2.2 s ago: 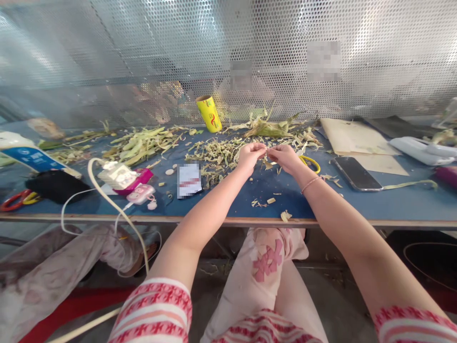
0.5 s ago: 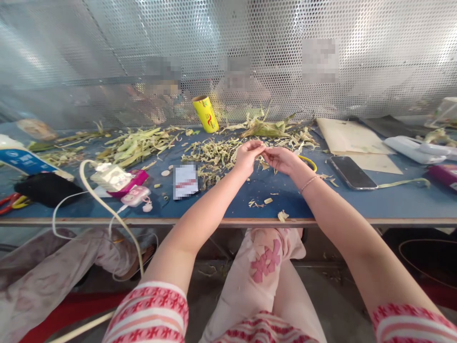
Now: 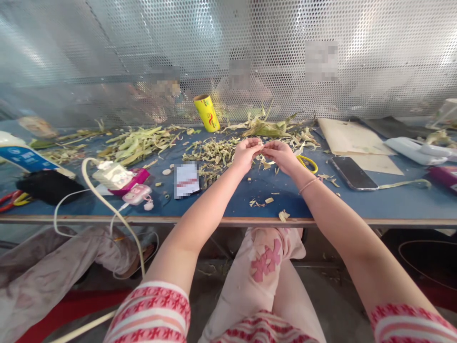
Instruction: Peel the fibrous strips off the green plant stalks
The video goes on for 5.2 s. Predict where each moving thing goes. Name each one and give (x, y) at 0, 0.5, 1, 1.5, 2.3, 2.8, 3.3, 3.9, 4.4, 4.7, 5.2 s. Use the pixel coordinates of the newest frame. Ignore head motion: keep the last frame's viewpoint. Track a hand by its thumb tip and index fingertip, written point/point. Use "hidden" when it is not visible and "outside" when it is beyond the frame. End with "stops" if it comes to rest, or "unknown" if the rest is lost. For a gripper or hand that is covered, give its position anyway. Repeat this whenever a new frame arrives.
thin green plant stalk: (262, 148) (260, 145) (265, 160) (261, 148) (263, 149) (264, 149) (271, 146) (269, 139) stops
leafy green stalk piece: hidden (246, 170) (246, 170) (246, 170) (246, 170) (246, 170) (249, 160) (262, 148) (262, 145) stops
left hand: (264, 145)/(259, 141) (262, 150)/(255, 142) (254, 148)/(245, 143) (267, 153)/(255, 145) (270, 151)/(257, 145) (264, 150)/(256, 147) (253, 163)/(245, 159) (267, 145)/(264, 147) (268, 145)/(267, 148) (266, 144)/(266, 148) (269, 145)/(271, 148)
right hand: (260, 150)/(265, 147) (264, 149)/(261, 147) (266, 165)/(264, 165) (262, 149)/(258, 148) (260, 147)/(264, 151) (264, 142)/(267, 147) (266, 140)/(271, 145) (270, 139)/(269, 137) (268, 140)/(272, 138) stops

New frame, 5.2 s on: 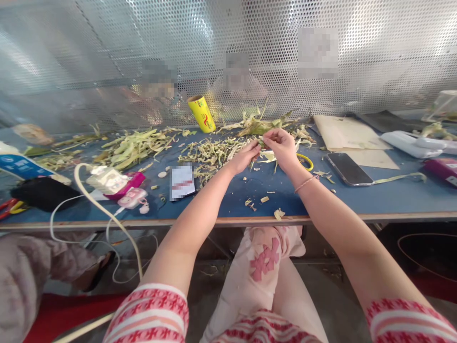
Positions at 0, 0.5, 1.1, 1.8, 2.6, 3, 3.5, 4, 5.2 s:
left hand: (263, 144)/(265, 147) (266, 143)/(261, 151) (263, 139)/(261, 152) (263, 137)/(265, 147) (262, 139)/(255, 150) (260, 133)/(262, 148) (246, 136)/(255, 142) (244, 132)/(249, 144) (255, 137)/(248, 150)
right hand: (262, 139)/(266, 137) (262, 142)/(263, 141) (263, 142)/(264, 141) (267, 134)/(270, 134) (262, 139)/(265, 139) (263, 136)/(268, 135) (262, 143)/(263, 141) (251, 161)/(250, 153) (251, 150)/(259, 150)

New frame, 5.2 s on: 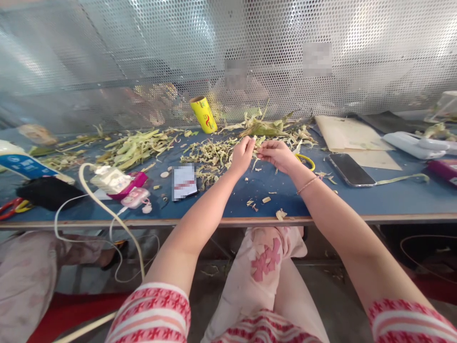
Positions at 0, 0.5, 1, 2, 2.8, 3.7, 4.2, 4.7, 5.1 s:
right hand: (253, 150)/(261, 150) (256, 151)/(262, 151) (255, 154)/(261, 152) (266, 136)/(268, 137) (262, 137)/(268, 138) (263, 137)/(267, 138) (261, 136)/(263, 138) (263, 138)/(258, 138) (261, 139)/(253, 140)

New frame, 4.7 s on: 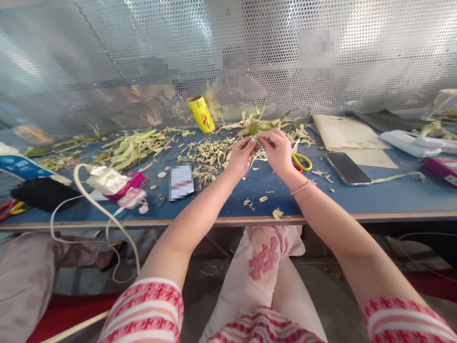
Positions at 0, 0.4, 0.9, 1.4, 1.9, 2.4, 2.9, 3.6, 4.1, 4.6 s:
leafy green stalk piece: (256, 141) (254, 142) (254, 143) (254, 145) (255, 144) (256, 148) (255, 151) (254, 151) (253, 152) (256, 143)
left hand: (258, 134)/(257, 140) (253, 131)/(256, 139) (254, 132)/(254, 142) (255, 134)/(254, 140) (260, 138)/(255, 146) (263, 147)/(254, 153) (263, 146)/(254, 154) (255, 149)/(252, 148) (253, 153)/(250, 151) (262, 149)/(259, 137)
right hand: (259, 137)/(254, 137) (257, 139)/(249, 139) (256, 141)/(253, 141) (254, 142)/(255, 145) (258, 143)/(256, 144) (257, 151)/(258, 154) (257, 153)/(259, 158) (258, 151)/(263, 157) (257, 154)/(256, 156) (263, 146)/(268, 150)

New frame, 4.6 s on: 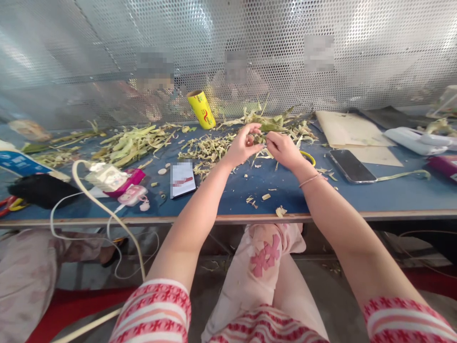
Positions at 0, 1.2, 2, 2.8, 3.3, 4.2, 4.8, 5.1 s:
leafy green stalk piece: (259, 139) (265, 137) (266, 142) (267, 141) (267, 142) (265, 149) (265, 141) (263, 142)

